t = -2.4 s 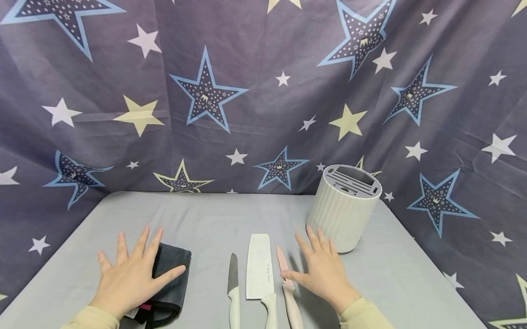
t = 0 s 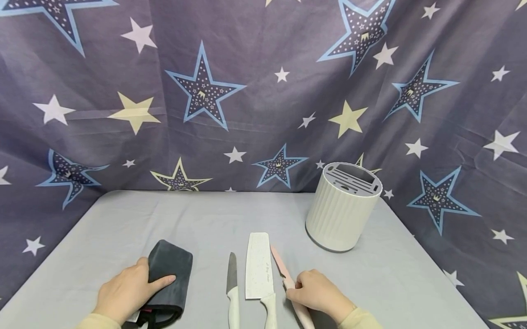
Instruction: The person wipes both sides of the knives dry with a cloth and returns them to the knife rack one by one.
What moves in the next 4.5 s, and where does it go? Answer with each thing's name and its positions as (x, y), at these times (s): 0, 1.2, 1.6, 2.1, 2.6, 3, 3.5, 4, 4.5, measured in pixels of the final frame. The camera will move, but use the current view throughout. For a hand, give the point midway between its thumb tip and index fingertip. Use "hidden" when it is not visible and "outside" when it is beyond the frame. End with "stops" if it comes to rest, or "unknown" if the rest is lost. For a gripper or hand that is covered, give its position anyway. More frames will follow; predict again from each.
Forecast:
dark gray folded cloth: (165, 285) (174, 264) (180, 243) (184, 235) (186, 236) (193, 239) (206, 242) (219, 243) (225, 246)
small pale pink knife: (289, 283) (288, 254) (282, 253) (276, 253) (272, 257) (269, 257) (265, 259) stops
left hand: (157, 271) (169, 254) (166, 242) (168, 234) (170, 235) (180, 237) (200, 235) (220, 240) (229, 244)
right hand: (288, 295) (288, 268) (283, 266) (280, 264) (273, 263) (270, 263) (266, 263) (260, 265) (259, 264)

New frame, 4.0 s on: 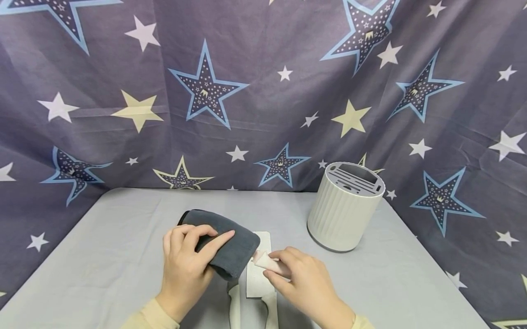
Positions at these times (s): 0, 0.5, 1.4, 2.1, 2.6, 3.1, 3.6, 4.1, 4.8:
dark gray folded cloth: (221, 242) (227, 245) (230, 245) (231, 241) (233, 240) (232, 240) (230, 241) (226, 241) (219, 242)
small pale pink knife: (263, 260) (264, 261) (267, 258) (267, 251) stops
left hand: (222, 239) (231, 243) (234, 242) (229, 239) (231, 239) (229, 238) (227, 239) (224, 239) (218, 238)
right hand: (261, 264) (261, 263) (260, 260) (261, 253) (263, 251) (262, 250) (263, 251) (265, 252) (268, 254)

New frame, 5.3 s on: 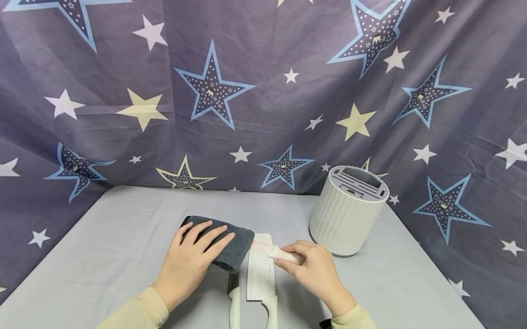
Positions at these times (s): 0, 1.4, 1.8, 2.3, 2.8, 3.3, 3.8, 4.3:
dark gray folded cloth: (217, 242) (214, 242) (217, 242) (222, 241) (228, 242) (230, 244) (230, 245) (226, 244)
small pale pink knife: (274, 252) (272, 255) (269, 256) (266, 257) stops
left hand: (217, 239) (213, 239) (216, 239) (221, 237) (227, 238) (230, 240) (229, 241) (224, 240)
right hand: (272, 256) (270, 260) (267, 260) (264, 260) stops

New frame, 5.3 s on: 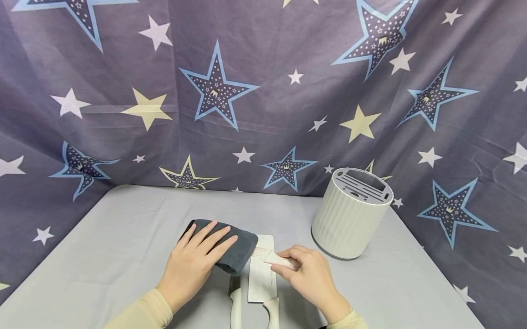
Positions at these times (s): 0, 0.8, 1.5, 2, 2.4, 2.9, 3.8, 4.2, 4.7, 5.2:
dark gray folded cloth: (221, 245) (213, 244) (208, 243) (205, 241) (206, 237) (210, 237) (212, 241) (215, 244) (219, 248) (229, 257)
small pale pink knife: (270, 258) (273, 257) (275, 256) (277, 255) (279, 253) (278, 251) (278, 247) (278, 246) (277, 245) (273, 243)
left hand: (218, 242) (212, 240) (205, 240) (202, 238) (197, 236) (195, 236) (197, 235) (199, 233) (202, 229) (207, 229)
right hand: (268, 261) (271, 262) (273, 261) (275, 261) (275, 259) (276, 257) (276, 254) (276, 252) (276, 252) (271, 250)

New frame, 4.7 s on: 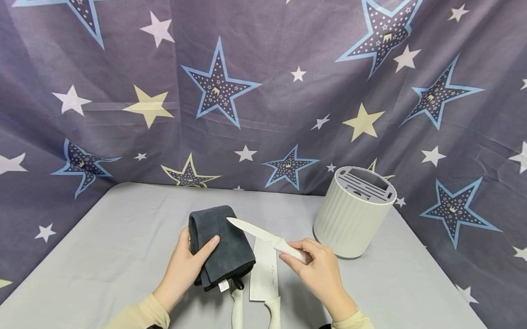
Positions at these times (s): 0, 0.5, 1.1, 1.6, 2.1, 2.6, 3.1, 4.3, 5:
dark gray folded cloth: (221, 247) (231, 256) (240, 259) (244, 258) (246, 258) (244, 257) (237, 253) (211, 240) (212, 242)
small pale pink knife: (279, 244) (274, 242) (268, 241) (269, 240) stops
left hand: (204, 227) (209, 227) (220, 232) (226, 230) (226, 230) (224, 228) (216, 225) (188, 214) (188, 217)
right hand: (277, 251) (273, 249) (267, 248) (268, 247) (269, 247) (271, 249) stops

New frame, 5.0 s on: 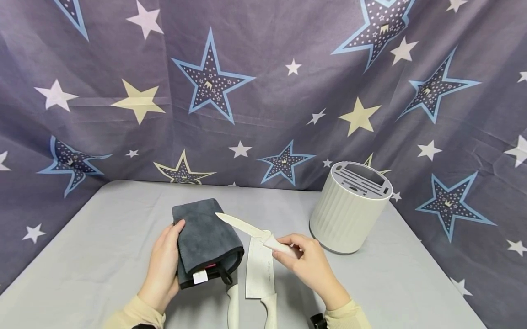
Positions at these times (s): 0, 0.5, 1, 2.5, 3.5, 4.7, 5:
dark gray folded cloth: (207, 241) (216, 246) (224, 250) (239, 258) (232, 254) (211, 240) (206, 236)
left hand: (181, 216) (191, 218) (200, 221) (219, 229) (209, 225) (186, 215) (180, 214)

